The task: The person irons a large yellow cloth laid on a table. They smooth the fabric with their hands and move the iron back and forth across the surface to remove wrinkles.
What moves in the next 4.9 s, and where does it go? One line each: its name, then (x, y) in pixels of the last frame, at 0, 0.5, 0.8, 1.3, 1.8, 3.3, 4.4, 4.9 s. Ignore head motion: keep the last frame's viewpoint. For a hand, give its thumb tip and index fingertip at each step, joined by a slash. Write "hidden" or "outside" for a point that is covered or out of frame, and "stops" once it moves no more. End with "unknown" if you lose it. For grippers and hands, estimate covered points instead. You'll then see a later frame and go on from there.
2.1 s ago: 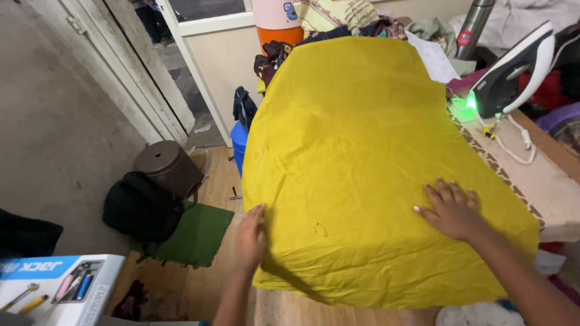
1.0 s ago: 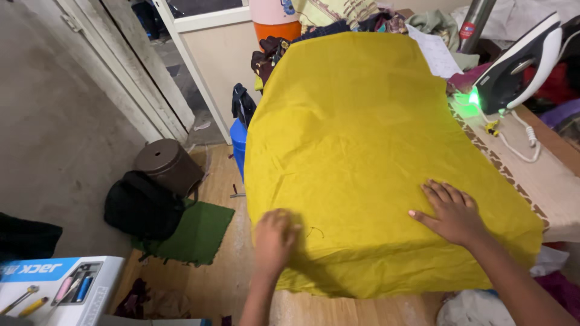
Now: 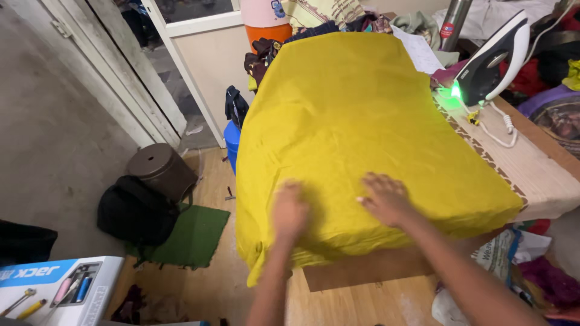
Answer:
large yellow cloth: (353, 149) (354, 148) (353, 148) (355, 149) (365, 146) (350, 130) stops
left hand: (301, 201)/(298, 186) (310, 197)/(294, 178) (270, 188)/(260, 177) (329, 191)/(319, 172) (306, 188)/(284, 169) (320, 152)/(315, 140) (308, 146)/(300, 137) (316, 152)/(309, 138)
right hand: (360, 198)/(364, 177) (387, 198)/(393, 172) (447, 170)/(462, 154) (380, 181)/(387, 158) (455, 159)/(470, 137) (373, 138)/(379, 117) (394, 131)/(396, 112) (354, 146)/(359, 126)

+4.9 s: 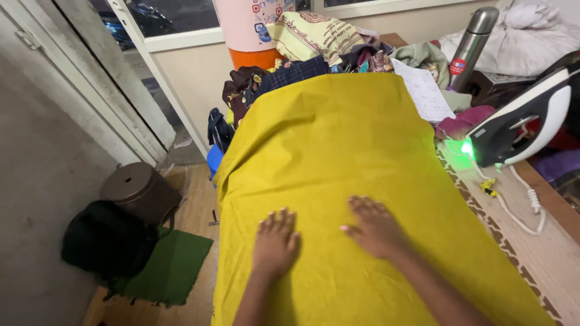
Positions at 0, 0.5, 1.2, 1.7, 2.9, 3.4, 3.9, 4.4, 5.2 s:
large yellow cloth: (344, 206) (351, 208) (351, 218) (341, 216) (354, 224) (351, 221) (352, 217) (352, 219) (356, 225)
left hand: (297, 233)/(290, 211) (284, 252)/(277, 230) (280, 276)/(264, 247) (237, 317)/(237, 293) outside/(260, 298) outside/(251, 303) outside/(251, 306) outside/(252, 305) outside/(275, 303)
right hand: (345, 227)/(353, 199) (402, 227)/(418, 199) (346, 261)/(367, 225) (459, 279)/(483, 244) (455, 309)/(464, 264) (476, 307)/(490, 266) (484, 310)/(499, 269) (485, 306)/(499, 265) (394, 318)/(398, 276)

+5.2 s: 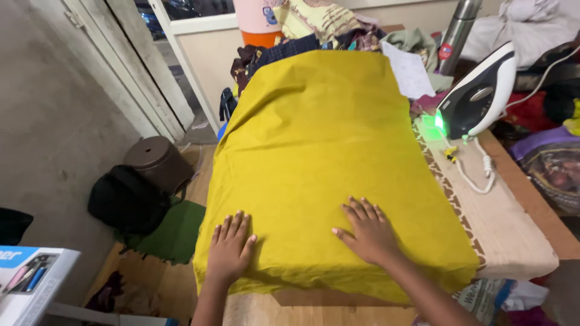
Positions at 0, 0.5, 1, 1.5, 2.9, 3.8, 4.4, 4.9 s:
large yellow cloth: (326, 174) (320, 167) (315, 172) stops
black and white electric iron: (477, 94) (477, 94) (477, 94) (477, 94) (422, 207) (379, 240) (370, 241) (372, 241)
left hand: (253, 239)/(246, 216) (284, 216)/(270, 187) (332, 174)/(324, 160) (336, 178)/(324, 159) (291, 227)/(275, 206) (277, 227)/(259, 205) (280, 227)/(263, 203) (287, 227)/(271, 207)
right hand: (336, 230)/(346, 204) (350, 202)/(366, 173) (425, 182)/(441, 155) (484, 117)/(539, 95) (411, 209)/(399, 197) (364, 240)/(357, 230) (323, 231)/(345, 232) (329, 236)/(348, 230)

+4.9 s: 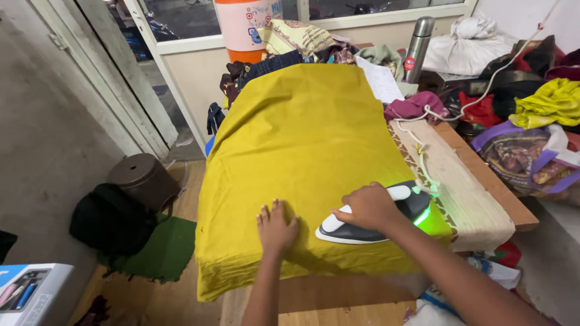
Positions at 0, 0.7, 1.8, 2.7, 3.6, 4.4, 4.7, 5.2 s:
black and white electric iron: (374, 216) (411, 196) (394, 162) (367, 203) (345, 213) (328, 209) (323, 200) (313, 168)
left hand: (295, 216)/(278, 199) (330, 215)/(314, 194) (341, 203)/(320, 189) (318, 222)/(298, 204) (259, 220)/(244, 202) (257, 217)/(246, 197) (255, 218)/(241, 198) (253, 198)/(241, 186)
right hand: (336, 214)/(352, 209) (378, 191)/(387, 192) (362, 147)/(371, 155) (341, 189)/(353, 193) (315, 202)/(330, 207) (311, 197)/(320, 199) (305, 185)/(314, 188) (291, 164)/(303, 160)

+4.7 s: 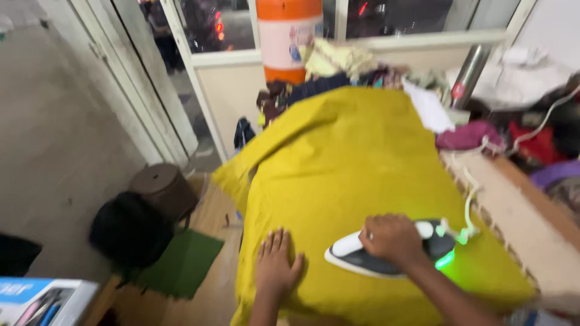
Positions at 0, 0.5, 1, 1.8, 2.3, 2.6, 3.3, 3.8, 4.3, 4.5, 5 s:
black and white electric iron: (391, 248) (373, 208) (354, 176) (349, 163) (369, 187) (390, 206) (421, 225) (434, 198) (422, 169) (417, 161) (409, 154)
left hand: (300, 254)/(285, 230) (297, 230)/(282, 216) (296, 205)/(287, 190) (340, 204)/(323, 186) (356, 246)/(341, 219) (361, 254)/(340, 226) (350, 240)/(338, 221) (366, 215)/(346, 197) (374, 200)/(349, 183) (370, 193)/(347, 177) (369, 192)/(346, 176)
right hand: (365, 226)/(375, 230) (344, 198)/(357, 195) (330, 161)/(342, 163) (325, 144)/(335, 148) (342, 163)/(354, 171) (363, 179)/(376, 186) (389, 200)/(404, 204) (407, 179)/(419, 181) (396, 152)/(407, 155) (392, 145)/(403, 148) (387, 138)/(396, 142)

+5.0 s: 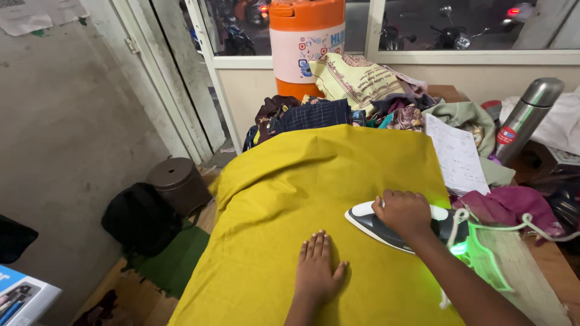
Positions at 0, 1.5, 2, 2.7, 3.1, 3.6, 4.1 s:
black and white electric iron: (406, 225) outside outside outside outside outside outside
left hand: (344, 263)/(322, 235) outside/(306, 290) outside/(301, 308) outside outside outside/(205, 317) outside/(212, 302)
right hand: (379, 198)/(392, 205) (392, 294)/(406, 300) outside outside outside outside outside

